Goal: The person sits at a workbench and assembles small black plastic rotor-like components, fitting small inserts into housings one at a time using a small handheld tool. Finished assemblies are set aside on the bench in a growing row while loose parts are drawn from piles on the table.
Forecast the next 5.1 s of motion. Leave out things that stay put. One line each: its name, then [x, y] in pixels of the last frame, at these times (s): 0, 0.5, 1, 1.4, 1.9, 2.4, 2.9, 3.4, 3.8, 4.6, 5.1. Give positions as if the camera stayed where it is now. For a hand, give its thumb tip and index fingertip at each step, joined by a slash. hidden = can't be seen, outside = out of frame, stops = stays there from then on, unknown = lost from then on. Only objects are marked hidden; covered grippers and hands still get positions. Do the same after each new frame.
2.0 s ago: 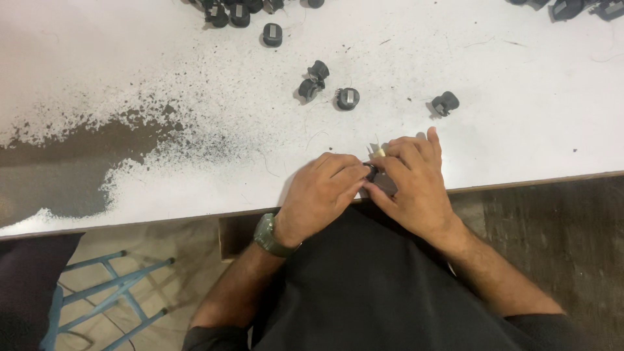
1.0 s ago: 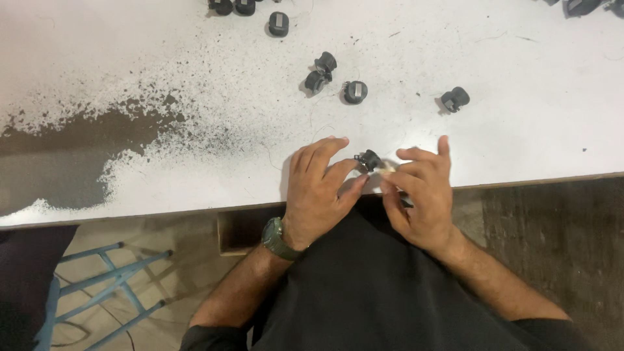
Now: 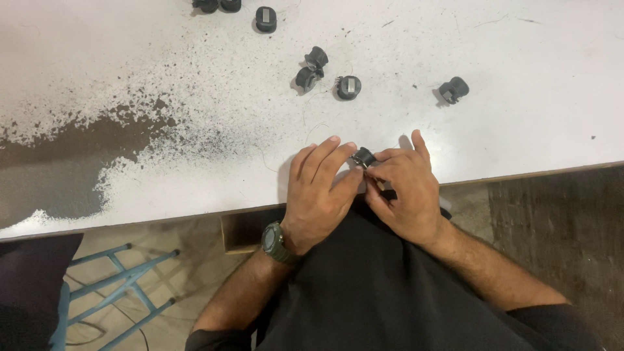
small knife with cream handle: [378, 182] [381, 194] [378, 164] [376, 140] [378, 145] [380, 146] [381, 147] [379, 151] [384, 149] [381, 151] [388, 142]
small black plastic coil bobbin: [364, 157] [360, 155] [358, 158] [363, 161] [366, 166] [367, 167] [368, 167] [366, 171] [369, 169] [372, 171] [367, 167]
left hand: [357, 175]/[357, 169] [352, 170]/[350, 162] [344, 174]/[344, 163] [350, 167]/[352, 156] [353, 173]/[352, 157] [359, 179]/[358, 173] [351, 176]/[350, 170] [353, 163]/[349, 156] [348, 174]/[346, 169] [361, 175]/[358, 170] [350, 170]/[344, 169]
right hand: [369, 181]/[373, 173] [368, 186]/[369, 183] [371, 181]/[364, 175] [364, 175]/[368, 149] [364, 178]/[373, 157] [369, 182]/[374, 158] [366, 182]/[376, 160] [366, 186]/[371, 162] [368, 184]/[378, 162] [369, 184]/[376, 162] [370, 185]/[379, 154]

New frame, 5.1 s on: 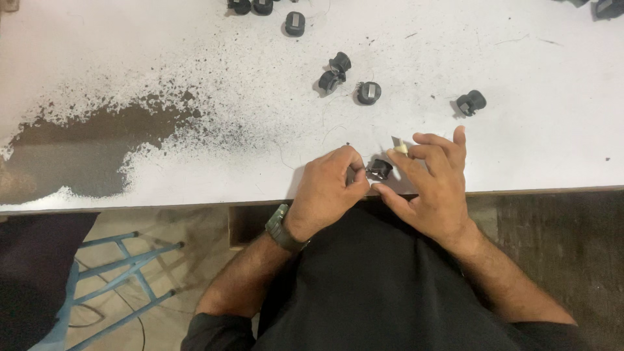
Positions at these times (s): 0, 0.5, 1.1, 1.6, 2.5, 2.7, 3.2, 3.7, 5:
small knife with cream handle: [401, 148] [392, 196] [437, 153] [427, 138] [403, 151] [400, 174] [396, 191] [394, 193] [395, 148]
small black plastic coil bobbin: [379, 170] [379, 171] [424, 134] [511, 44] stops
small black plastic coil bobbin: [369, 93] [369, 93] [369, 93] [369, 113] [377, 165] stops
left hand: [362, 172]/[357, 170] [363, 180]/[359, 177] [372, 165]/[369, 162] [376, 126]/[370, 103] [361, 188]/[358, 177] [373, 188]/[367, 172] [366, 179]/[367, 173] [368, 175]/[368, 167] [367, 170]/[367, 160]
right hand: [381, 188]/[392, 159] [383, 191]/[387, 184] [424, 149]/[429, 140] [425, 159]/[417, 146] [383, 185]/[395, 162] [395, 187]/[392, 181] [385, 185]/[386, 178] [384, 188]/[388, 180] [382, 181]/[385, 156]

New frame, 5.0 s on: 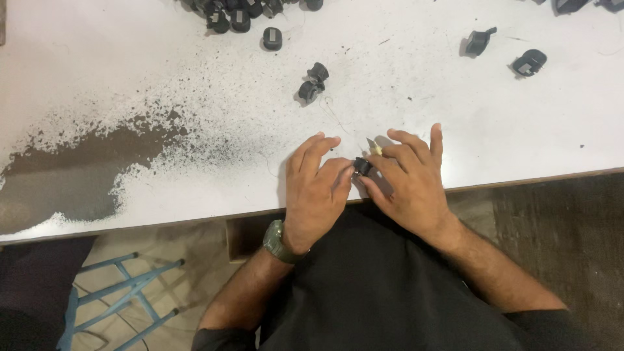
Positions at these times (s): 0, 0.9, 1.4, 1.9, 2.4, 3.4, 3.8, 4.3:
small knife with cream handle: [375, 149] [376, 156] [375, 158] [375, 157] [368, 191] [377, 199] [381, 201] [384, 200]
left hand: [350, 172]/[348, 163] [338, 171]/[334, 153] [351, 171]/[345, 167] [338, 181]/[333, 176] [342, 175]/[343, 168] [349, 184]/[347, 178] stops
right hand: [366, 182]/[367, 158] [366, 188]/[370, 167] [363, 189]/[369, 169] [365, 189]/[371, 168] [363, 193]/[367, 180] [368, 194]/[367, 186] [372, 195]/[371, 186] [375, 194]/[372, 185]

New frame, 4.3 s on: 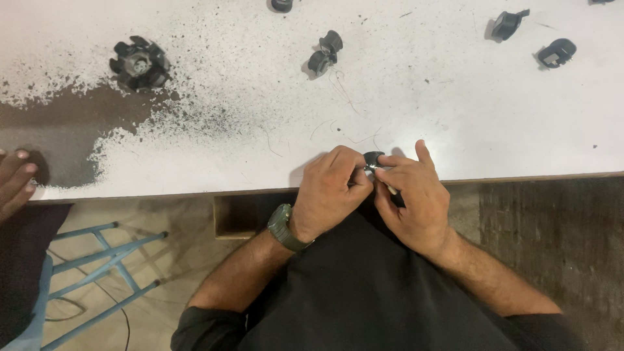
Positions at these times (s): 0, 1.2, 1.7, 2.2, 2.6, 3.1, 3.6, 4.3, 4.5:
small knife with cream handle: [392, 190] [382, 141] [397, 151] [386, 182] [385, 184] [383, 195] [384, 173] [386, 143] [386, 144]
small black plastic coil bobbin: [319, 61] [361, 157] [368, 153] [367, 151] [367, 153] [366, 152] [366, 151] [366, 155] [365, 156]
left hand: [359, 172]/[358, 165] [360, 175]/[360, 148] [358, 180]/[350, 159] [356, 169]/[356, 161] [359, 166]/[361, 164] [355, 165]/[356, 159] [345, 167]/[344, 158] [351, 134]/[352, 138] [349, 151]/[342, 147]
right hand: [382, 183]/[382, 173] [368, 172]/[373, 149] [382, 168]/[385, 160] [376, 177]/[379, 169] [372, 178]/[376, 170] [369, 183]/[370, 180] [369, 176]/[367, 173] [369, 172]/[379, 150] [369, 172]/[379, 152]

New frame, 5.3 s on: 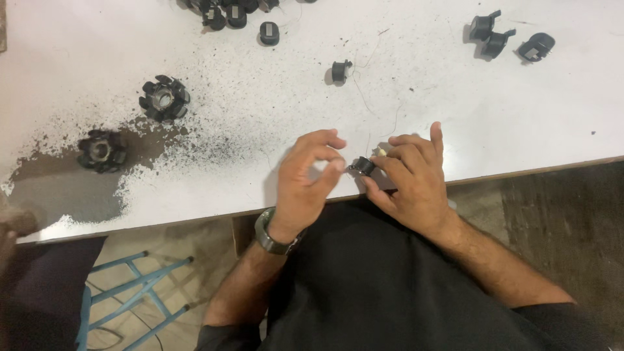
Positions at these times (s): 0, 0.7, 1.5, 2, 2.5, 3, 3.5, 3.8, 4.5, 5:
small knife with cream handle: [380, 152] [382, 154] [383, 156] [385, 183] [406, 164] [424, 130] [373, 142] [382, 153] [380, 186] [379, 186]
small black plastic coil bobbin: [363, 167] [364, 167] [365, 168] [373, 166] [390, 142] [495, 47] stops
small black plastic coil bobbin: [340, 71] [340, 71] [340, 71] [340, 71] [340, 71] [347, 90] [356, 161] stops
left hand: [339, 164]/[338, 165] [350, 174]/[350, 163] [348, 168]/[346, 161] [362, 175]/[354, 173] [358, 165]/[353, 166] [353, 99]/[353, 82] [348, 173]/[350, 162] [350, 177]/[346, 169] [349, 176]/[347, 169] [354, 174]/[353, 169]
right hand: [367, 180]/[374, 162] [367, 182]/[376, 165] [368, 182]/[377, 166] [378, 183]/[380, 173] [394, 157]/[396, 149] [428, 147]/[413, 142] [362, 177]/[366, 154] [372, 180]/[373, 164] [370, 181]/[368, 173] [368, 182]/[370, 174]

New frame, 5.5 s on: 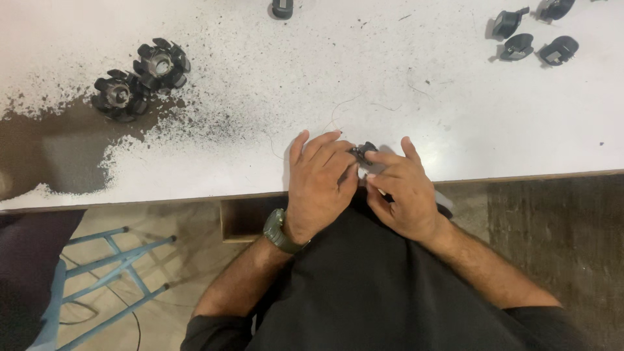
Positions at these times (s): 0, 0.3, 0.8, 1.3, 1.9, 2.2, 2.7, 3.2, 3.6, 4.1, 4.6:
small knife with cream handle: [382, 192] [381, 183] [393, 139] [389, 141] [389, 141] [388, 189] [387, 191] [448, 66] outside [405, 135] [409, 146]
small black plastic coil bobbin: [365, 152] [364, 154] [364, 154] [370, 157] [368, 161] [370, 168] [370, 165] hidden hidden hidden hidden
round black multi-pole stator: [162, 64] [162, 64] [162, 64] [162, 64] [162, 64] [162, 64] [162, 64] [162, 64] [162, 64] [320, 71] [367, 158]
left hand: [352, 167]/[354, 159] [351, 168]/[353, 159] [353, 168]/[341, 145] [356, 171]/[353, 166] [352, 169]/[344, 169] [358, 176]/[350, 174] [360, 175]/[352, 174] [284, 156]/[283, 160] [223, 105]/[178, 60] [316, 116]/[294, 18] [346, 184]/[363, 115]
right hand: [369, 181]/[371, 179] [373, 173]/[371, 170] [381, 169]/[383, 151] [372, 174]/[381, 152] [376, 177]/[379, 157] [375, 185]/[380, 174] [375, 182]/[376, 174] [452, 69]/[450, 52] outside [401, 145]/[398, 142] [406, 152]/[416, 150]

